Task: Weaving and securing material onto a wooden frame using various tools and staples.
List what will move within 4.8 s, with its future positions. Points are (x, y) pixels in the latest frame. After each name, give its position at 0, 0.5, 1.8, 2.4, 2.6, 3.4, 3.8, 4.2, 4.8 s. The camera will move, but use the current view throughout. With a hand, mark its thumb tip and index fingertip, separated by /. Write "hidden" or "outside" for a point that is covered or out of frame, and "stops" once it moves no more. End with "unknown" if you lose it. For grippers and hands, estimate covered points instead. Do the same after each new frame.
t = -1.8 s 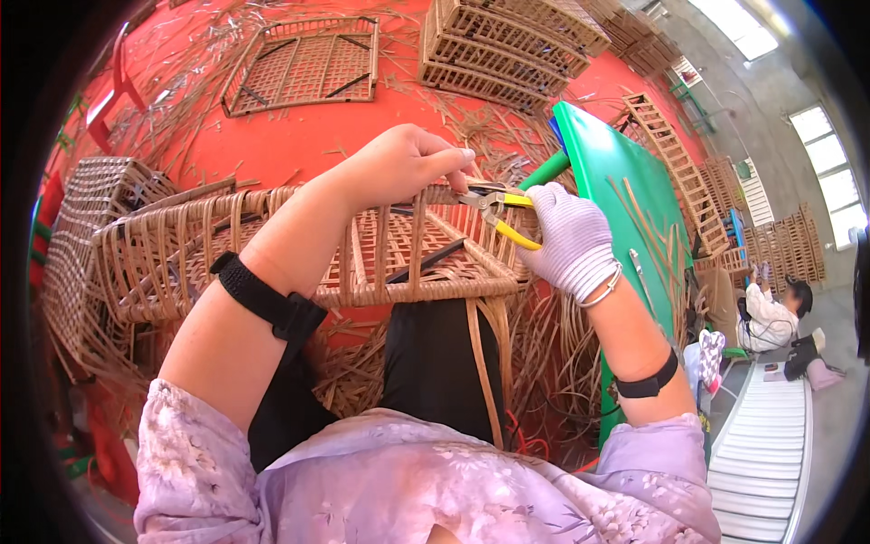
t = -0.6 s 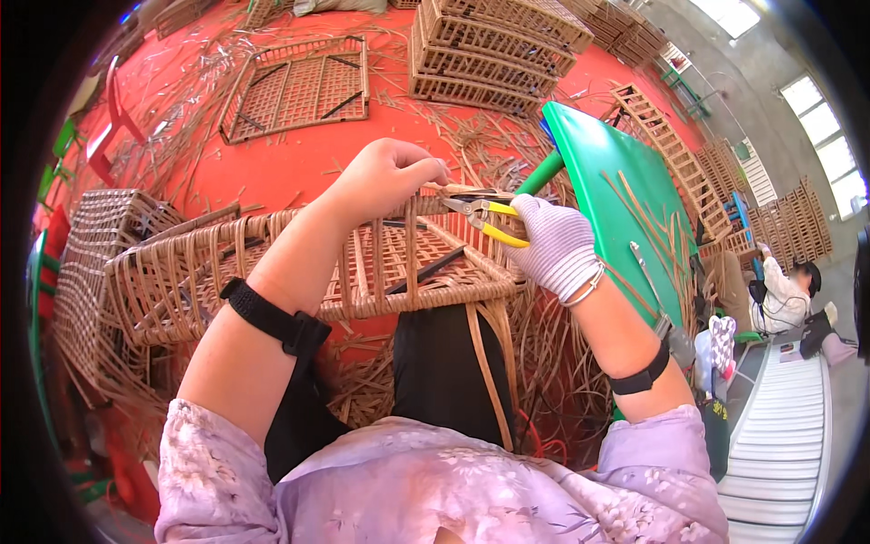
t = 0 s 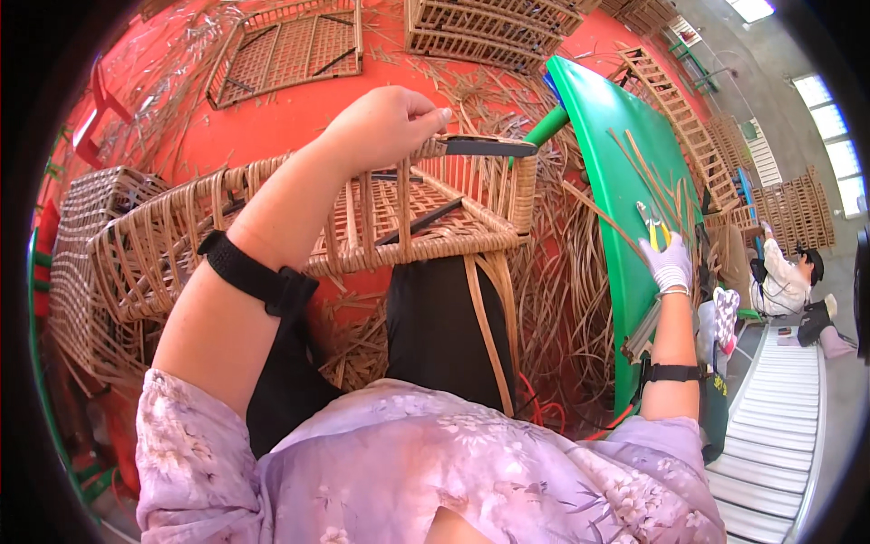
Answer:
yellow-handled cutting pliers: (654, 227) (652, 253) stops
left hand: (446, 116)/(430, 131) (450, 104)/(398, 136) (444, 109)/(394, 136) (455, 112)/(399, 141) (443, 109)/(403, 140) (412, 114)/(429, 89) (426, 137)/(417, 139) (436, 153)/(422, 165) (423, 163)/(408, 161)
right hand: (640, 238)/(670, 230) (534, 254)/(536, 231) (515, 301)/(501, 292) (496, 301)/(471, 290) (496, 301)/(466, 292) (442, 199)/(430, 233) (442, 200)/(424, 219) (444, 210)/(434, 173) (453, 179)/(449, 163)

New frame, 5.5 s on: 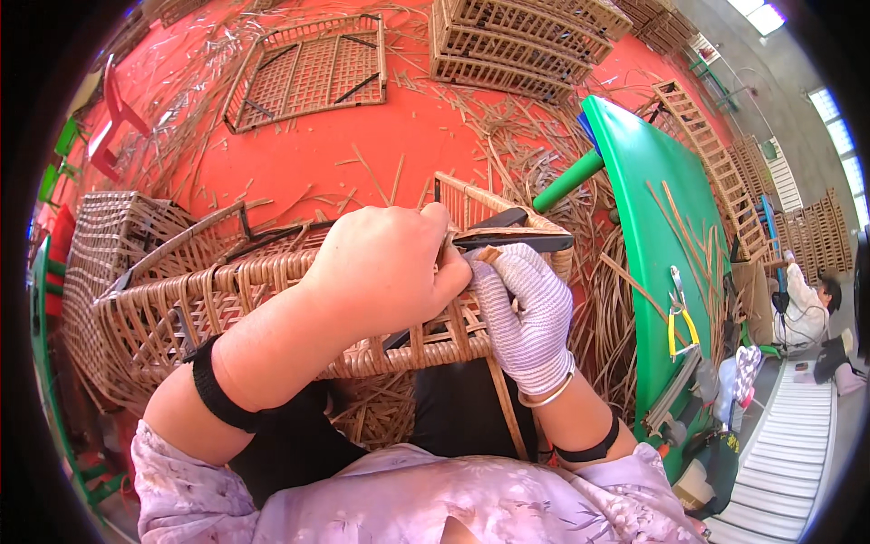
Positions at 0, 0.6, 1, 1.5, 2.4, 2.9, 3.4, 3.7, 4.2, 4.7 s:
woven wicker basket frame: (333, 299) (329, 308) (331, 308) (325, 313) (314, 300) (329, 306) (328, 307) (324, 312) (330, 311) (408, 295)
left hand: (442, 258)/(423, 241) (463, 349)/(451, 354) (456, 318)/(446, 354) (460, 310)/(460, 280) (475, 270)/(455, 284) (462, 205)/(455, 228) (459, 218)/(458, 240) (461, 224)/(462, 243) (455, 218)/(456, 235) (426, 195)/(429, 216)
right hand: (479, 265)/(477, 262) (470, 285)/(467, 273) (466, 294)/(464, 296) (492, 292)/(492, 279) (495, 276)/(482, 248) (502, 264)/(492, 237) (497, 260)/(484, 238) (492, 255)/(482, 235) (521, 272)/(524, 241) (722, 353)/(722, 360)

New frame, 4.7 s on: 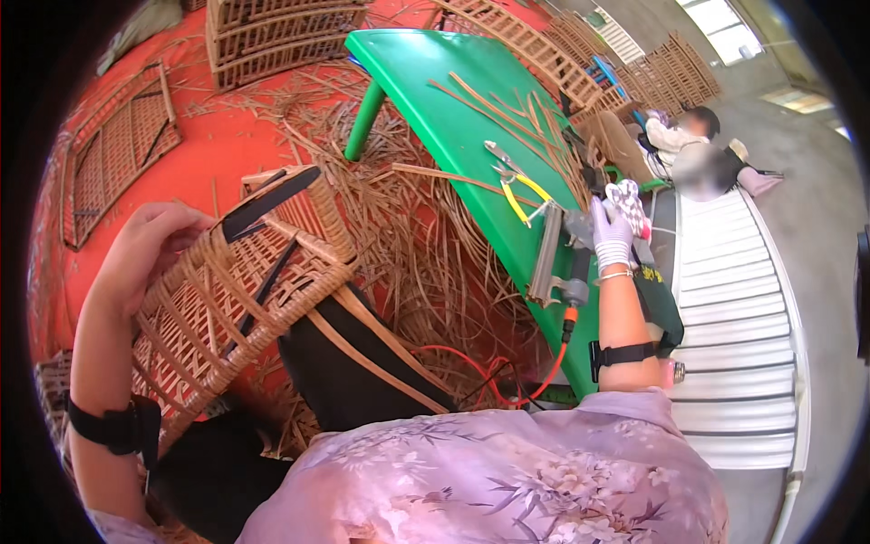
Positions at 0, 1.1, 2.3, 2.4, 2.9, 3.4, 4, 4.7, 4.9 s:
woven wicker basket frame: (224, 299) (205, 325) (183, 353) (185, 352) (182, 356) (186, 347) (181, 352) stops
gray pneumatic staple gun: (571, 252) (594, 254) (103, 274) (103, 271) (111, 246) (125, 220) (133, 176) (164, 150) (196, 130)
left hand: (197, 209)/(210, 224) (212, 201)/(226, 217) (223, 200)/(237, 221) (223, 200)/(237, 222) (226, 202)/(239, 222) (224, 202)/(240, 223) (224, 198)/(239, 221) (223, 205)/(238, 223) (223, 208)/(235, 225)
right hand: (590, 203)/(595, 210) (602, 245)/(598, 245) (255, 169)/(300, 151) (248, 168)/(295, 152) (241, 165)/(284, 149) (242, 159)/(279, 145) (236, 147)/(270, 135) (251, 135)/(286, 114) (285, 125)/(331, 115)

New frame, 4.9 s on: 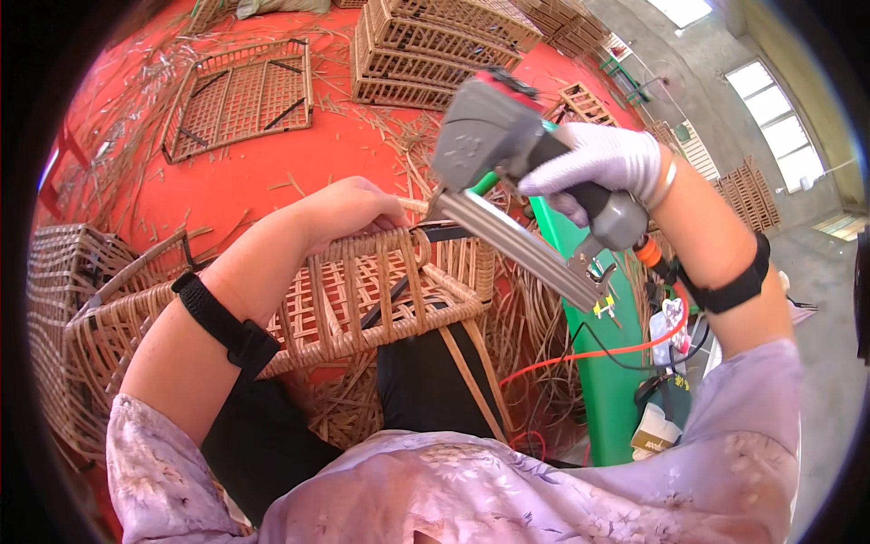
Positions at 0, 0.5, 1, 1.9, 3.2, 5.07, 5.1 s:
woven wicker basket frame: (299, 306) (300, 303) (318, 298) (333, 311) (321, 309) (321, 300) (317, 293)
gray pneumatic staple gun: (523, 174) (648, 318) (616, 373) (624, 370) stops
left hand: (404, 212)/(403, 229) (405, 215)/(375, 237) (395, 210)/(385, 220) (396, 219)/(406, 244) (397, 259)/(399, 297) (361, 201)/(331, 207) (348, 181)/(318, 193)
right hand: (531, 192)/(547, 197) (658, 312)/(645, 311) (631, 368)/(619, 372) (437, 242)/(435, 213) (415, 251)/(419, 226) (469, 317)/(486, 286) (500, 317)/(526, 286)

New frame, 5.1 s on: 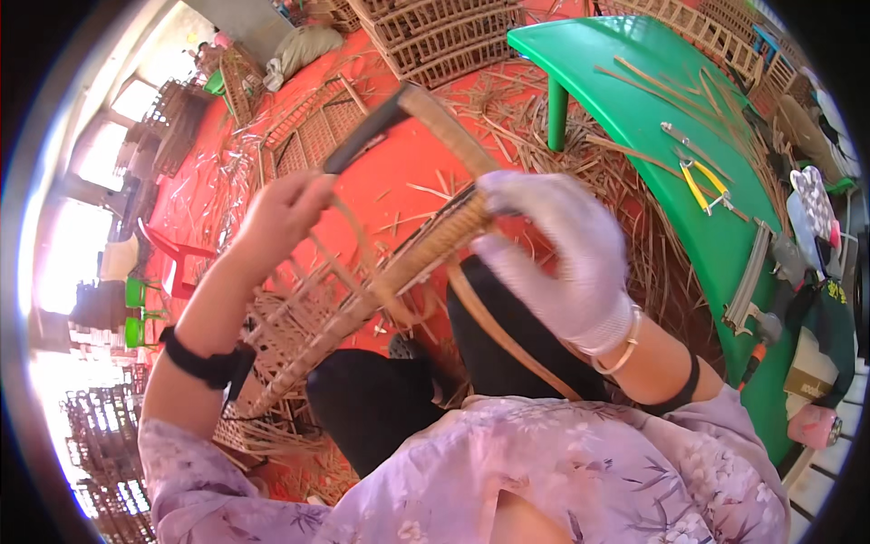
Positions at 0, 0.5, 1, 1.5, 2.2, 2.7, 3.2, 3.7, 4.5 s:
woven wicker basket frame: (353, 279) (262, 261) (249, 290) (265, 274) (268, 280) (268, 279) (269, 282) (253, 290) (276, 290)
left hand: (326, 186)/(324, 204) (142, 302)/(162, 294) (154, 405)/(161, 394) (168, 418)/(176, 408) (167, 421)/(177, 413) (166, 419)/(176, 411) (163, 418)/(173, 410) (154, 362)/(166, 356) (239, 181)/(257, 221)
right hand: (480, 243)/(485, 195) (457, 195)/(453, 165) (421, 209)/(417, 197) (403, 168)/(402, 158) (432, 158)/(441, 155) (410, 165)/(410, 159) (411, 154)/(419, 153) (391, 123)/(401, 112) (312, 163)/(346, 135)

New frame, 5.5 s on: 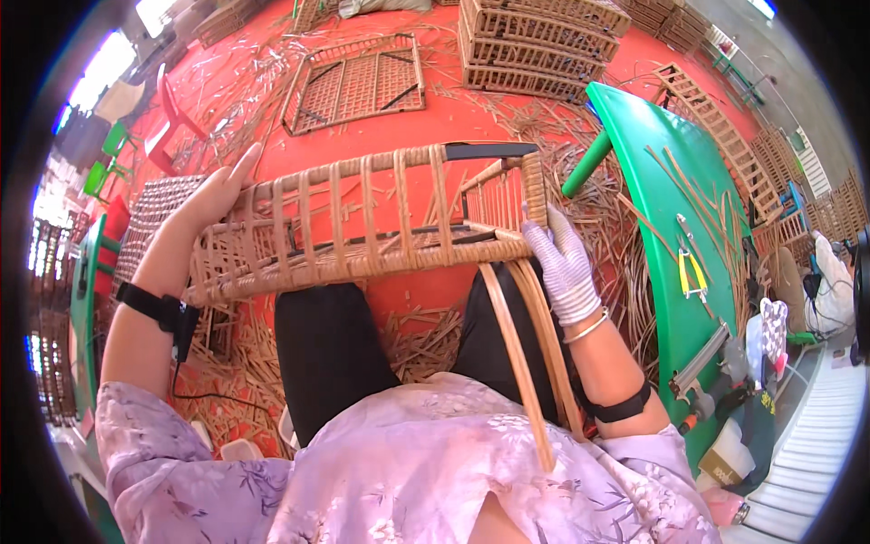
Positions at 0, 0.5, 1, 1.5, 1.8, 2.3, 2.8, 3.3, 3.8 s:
woven wicker basket frame: (367, 224) (339, 245) (339, 240) (343, 239) (348, 226) (365, 225) (373, 227) stops
left hand: (245, 140)/(245, 200) (242, 175)/(250, 198) (305, 194)/(303, 183) (308, 196)/(299, 189) (362, 190)/(361, 151) (463, 147)/(457, 143) (466, 154)/(458, 156) (469, 167)/(465, 161) (472, 170)/(469, 161)
right hand: (530, 227)/(533, 202) (513, 266)/(530, 227) (480, 300)/(470, 280) (452, 265)/(459, 265) (456, 231)/(462, 253) (452, 233)/(459, 246) (504, 180)/(519, 157) (508, 177)/(520, 168) (506, 181)/(519, 173)

